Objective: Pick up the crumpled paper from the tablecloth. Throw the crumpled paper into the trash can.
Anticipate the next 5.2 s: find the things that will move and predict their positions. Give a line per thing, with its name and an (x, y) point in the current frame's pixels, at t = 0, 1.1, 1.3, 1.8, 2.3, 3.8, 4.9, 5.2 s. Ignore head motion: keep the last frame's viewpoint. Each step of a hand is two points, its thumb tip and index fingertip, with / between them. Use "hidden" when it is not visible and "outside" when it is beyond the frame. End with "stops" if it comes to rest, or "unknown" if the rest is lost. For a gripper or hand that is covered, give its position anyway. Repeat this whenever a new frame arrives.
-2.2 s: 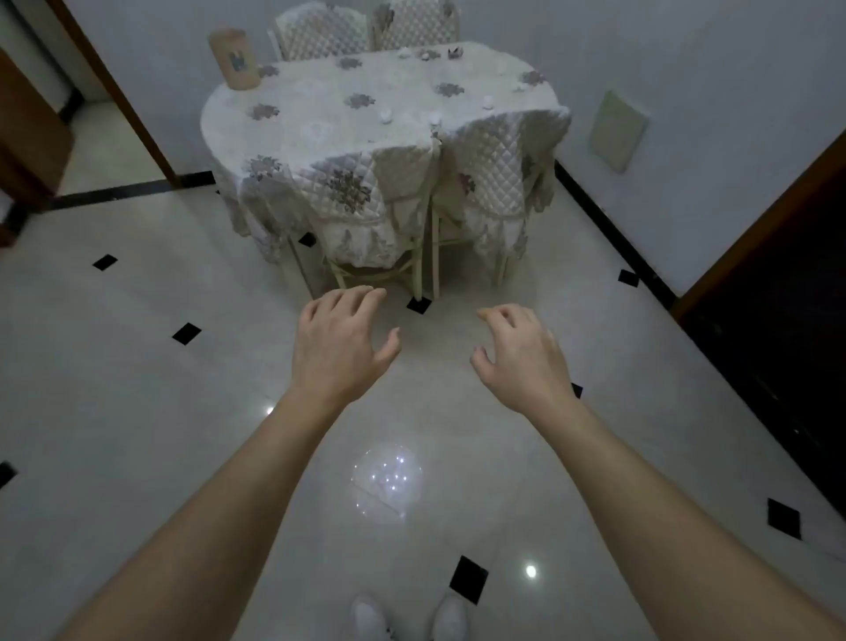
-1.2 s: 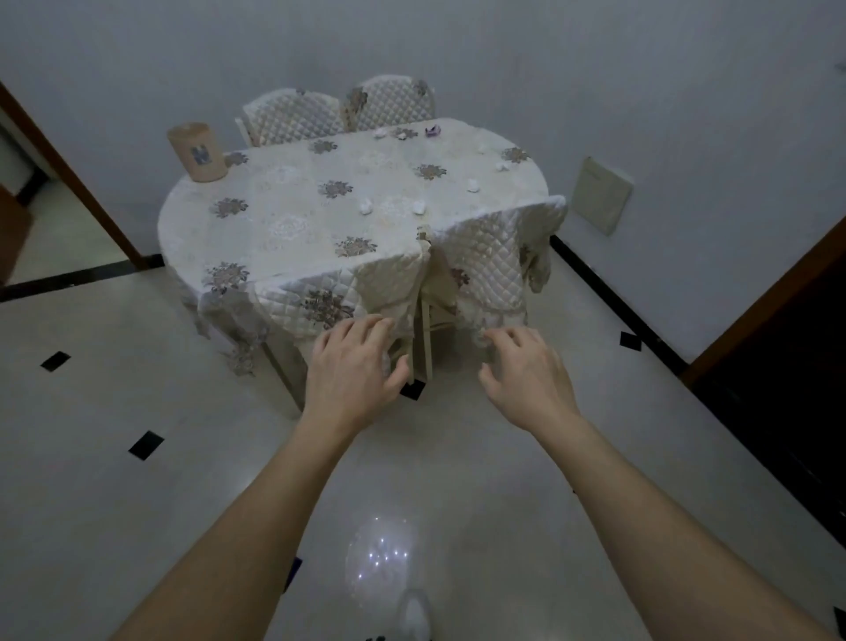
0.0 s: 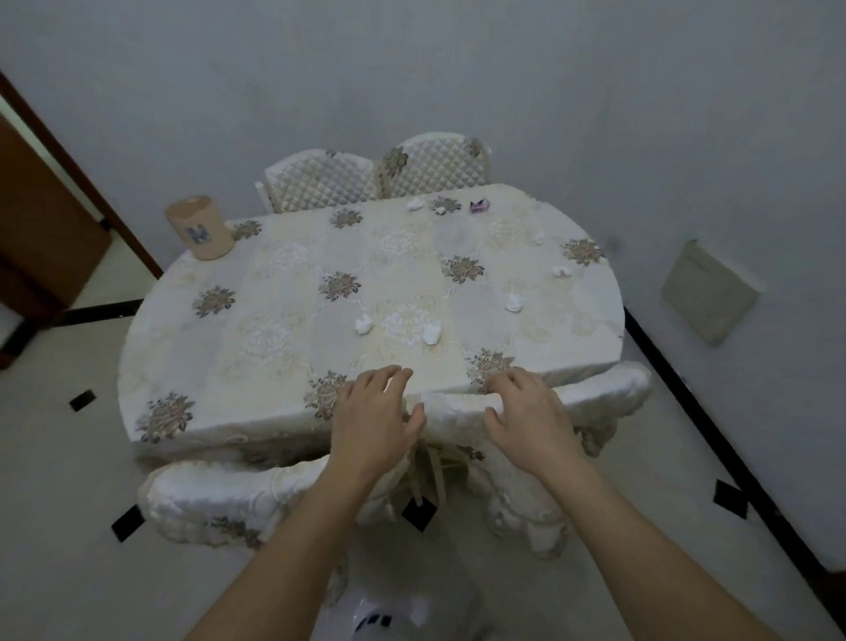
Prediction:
white crumpled paper ball: (364, 324) (364, 324) (364, 324) (363, 323) (363, 323) (301, 324) outside outside
white crumpled paper ball: (431, 333) (431, 333) (431, 333) (426, 335) (424, 329) (354, 292) outside outside
left hand: (417, 406)/(405, 376) (359, 346)/(351, 333) (357, 339)/(349, 325) (364, 331)/(360, 318) (365, 328)/(362, 327) (315, 330)/(307, 326) outside outside
right hand: (492, 410)/(491, 387) (430, 339)/(432, 320) (425, 338)/(431, 316) (426, 350)/(430, 334) (423, 338)/(424, 328) (352, 301)/(352, 300) outside outside

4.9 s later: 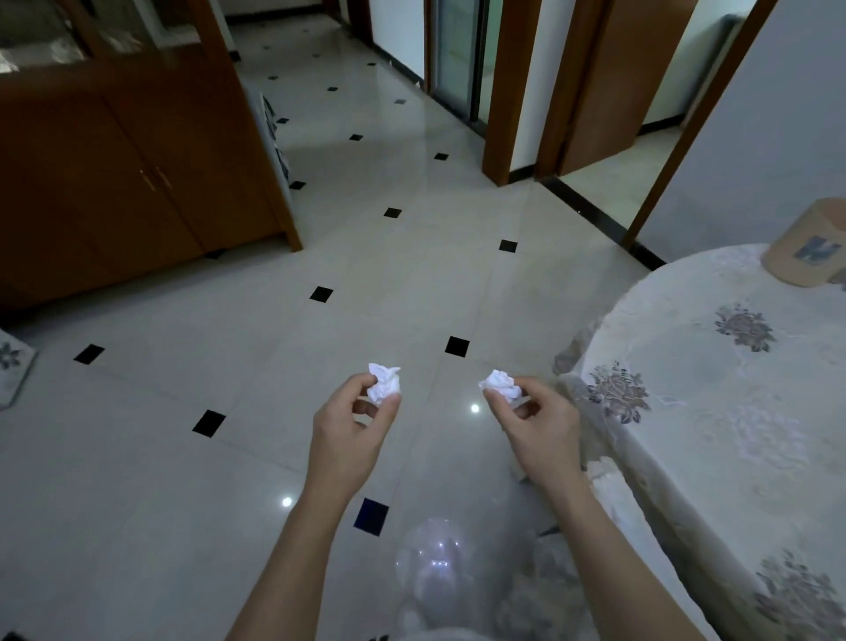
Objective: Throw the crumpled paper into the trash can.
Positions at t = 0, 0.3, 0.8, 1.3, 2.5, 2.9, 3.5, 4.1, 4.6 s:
white crumpled paper ball: (383, 383) (385, 337) (449, 214) (497, 173) (629, 85) (731, 85) outside outside outside
white crumpled paper ball: (501, 386) (489, 344) (519, 234) (558, 194) (665, 102) (780, 86) outside outside outside
left hand: (394, 395)/(389, 399) (394, 350)/(391, 349) (454, 225)/(452, 223) (501, 182)/(496, 181) (627, 94)/(628, 86) (729, 87)/(730, 86) outside outside outside
right hand: (492, 394)/(500, 404) (481, 348)/(488, 359) (513, 234)/(516, 243) (551, 196)/(553, 202) (657, 105)/(656, 108) (770, 88)/(769, 96) outside outside outside

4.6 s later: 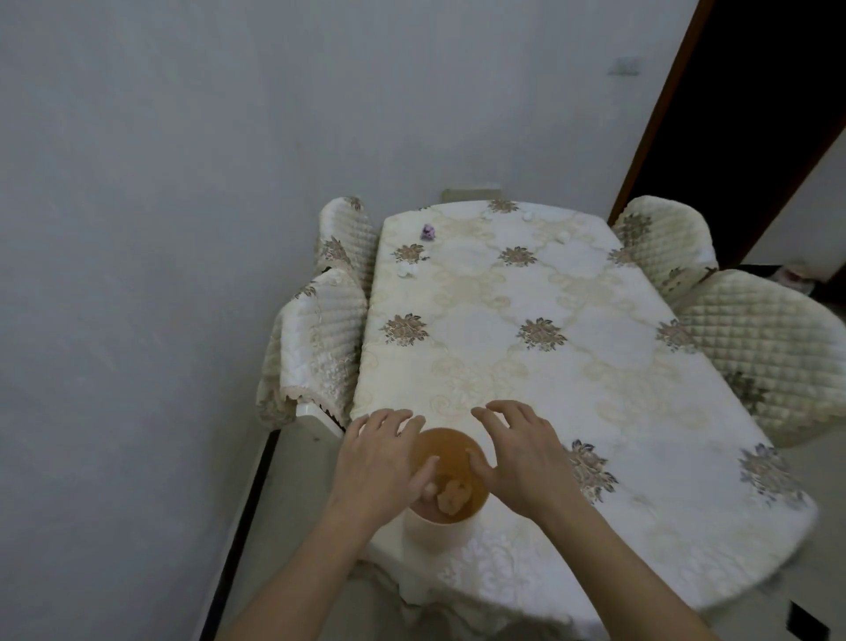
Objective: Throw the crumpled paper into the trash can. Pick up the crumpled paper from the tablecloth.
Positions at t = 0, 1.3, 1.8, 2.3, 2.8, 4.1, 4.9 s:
left hand: (435, 458)/(420, 426) (162, 553)/(121, 531) (115, 444)/(93, 422) (106, 345)/(102, 329) (179, 269)/(177, 259) (341, 167)/(346, 167) (393, 204)/(403, 207)
right hand: (471, 454)/(478, 418) (256, 480)/(251, 444) (196, 413)/(198, 385) (164, 340)/(176, 321) (206, 277)/(217, 264) (343, 196)/(350, 197) (396, 238)/(408, 241)

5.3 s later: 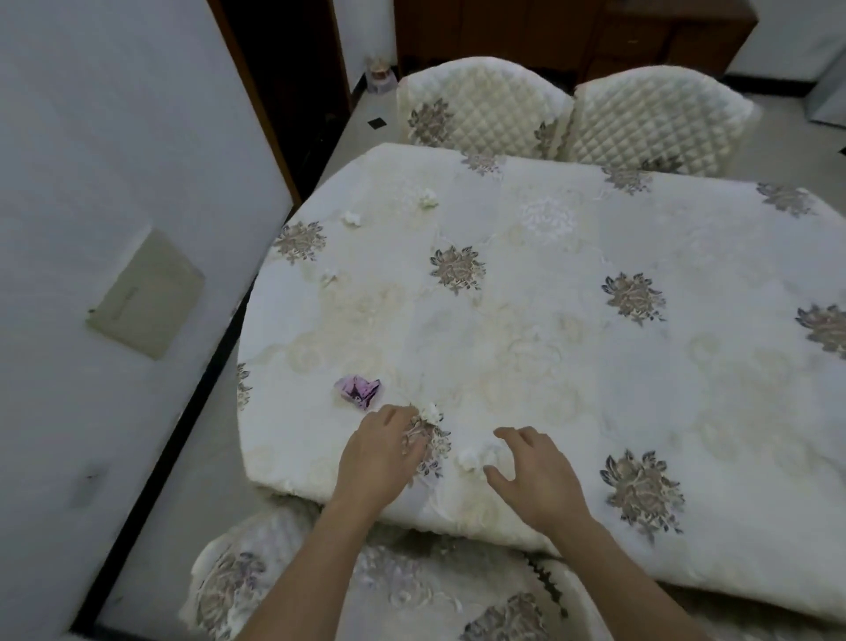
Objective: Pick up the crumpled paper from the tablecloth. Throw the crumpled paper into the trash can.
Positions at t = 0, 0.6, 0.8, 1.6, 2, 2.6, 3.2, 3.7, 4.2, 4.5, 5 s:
small white crumpled paper: (431, 414) (436, 416) (432, 417) (436, 404) (453, 365) (606, 439) outside outside outside outside outside
large white crumpled paper: (476, 457) (476, 460) (474, 460) (506, 420) (535, 379) (687, 487) outside outside outside outside outside
left hand: (422, 439)/(416, 414) (434, 430)/(438, 413) (429, 426)/(434, 410) (446, 410)/(448, 407) (468, 373)/(470, 373) (620, 452)/(624, 453) outside outside outside outside outside
right hand: (487, 470)/(496, 438) (472, 493)/(492, 456) (472, 486)/(486, 461) (502, 430)/(506, 431) (530, 393)/(535, 391) (688, 504)/(692, 500) outside outside outside outside outside

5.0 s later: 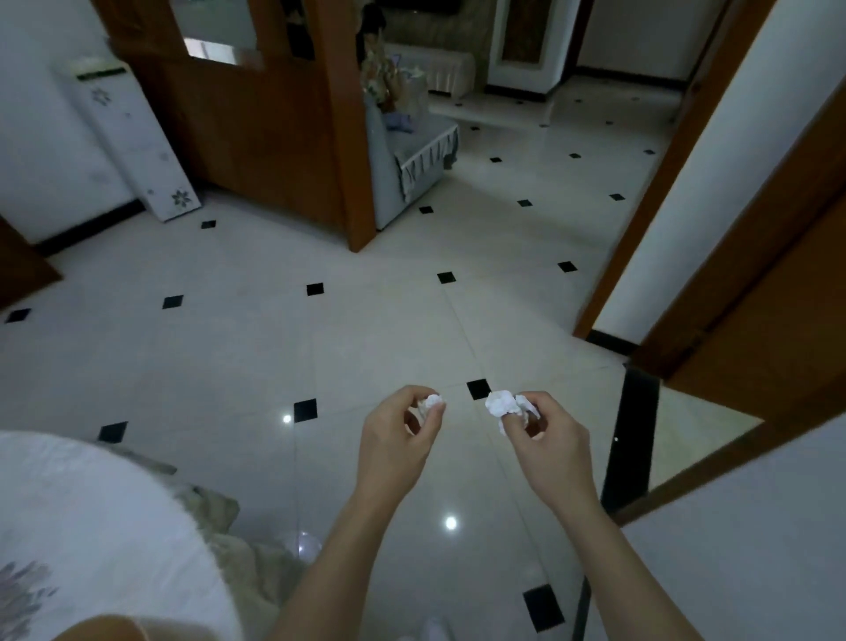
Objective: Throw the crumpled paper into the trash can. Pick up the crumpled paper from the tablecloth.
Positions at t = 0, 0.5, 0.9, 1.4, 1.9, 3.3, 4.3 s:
small white crumpled paper: (430, 403) (271, 359) (160, 432) outside outside hidden hidden
large white crumpled paper: (505, 404) (322, 330) (191, 362) (57, 611) outside hidden hidden
left hand: (439, 403)/(440, 411) (278, 356)/(276, 357) (167, 422)/(168, 424) outside outside outside unknown
right hand: (506, 412)/(511, 418) (329, 337)/(332, 337) (207, 368)/(210, 362) (81, 594)/(83, 591) outside outside unknown

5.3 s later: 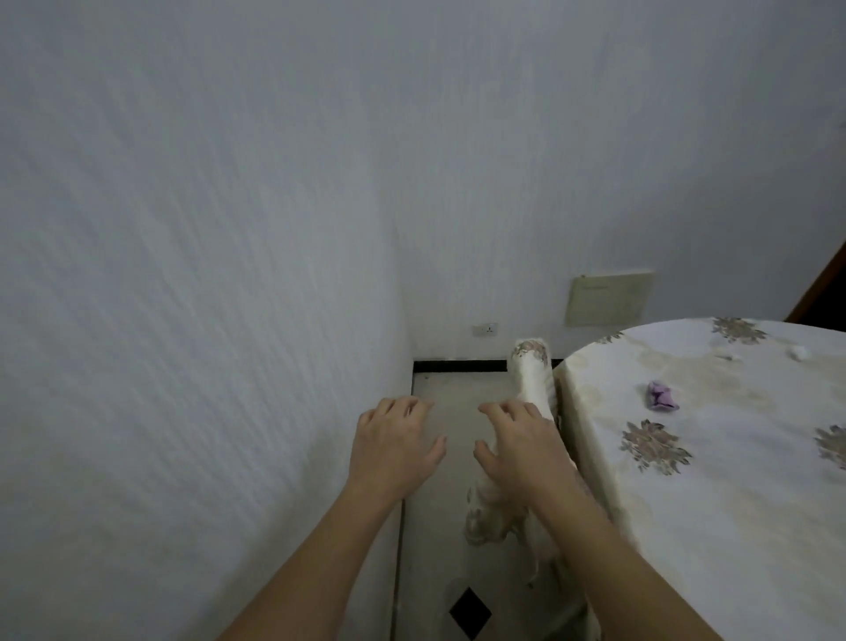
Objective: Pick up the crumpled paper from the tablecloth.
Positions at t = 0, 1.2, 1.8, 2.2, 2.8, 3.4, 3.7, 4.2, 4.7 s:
left hand: (443, 437)/(427, 407) (488, 241)/(486, 233) (545, 213)/(547, 207) (595, 202)/(600, 199) (699, 228)/(712, 232) (716, 283)/(731, 297) (717, 315)/(733, 323) (721, 343)/(746, 352) (726, 353)/(731, 356)
right hand: (478, 444)/(482, 413) (512, 247)/(520, 237) (566, 229)/(576, 225) (614, 217)/(627, 214) (700, 245)/(718, 252) (670, 305)/(684, 320) (653, 346)/(664, 365) (661, 372)/(682, 409) (677, 387)/(669, 394)

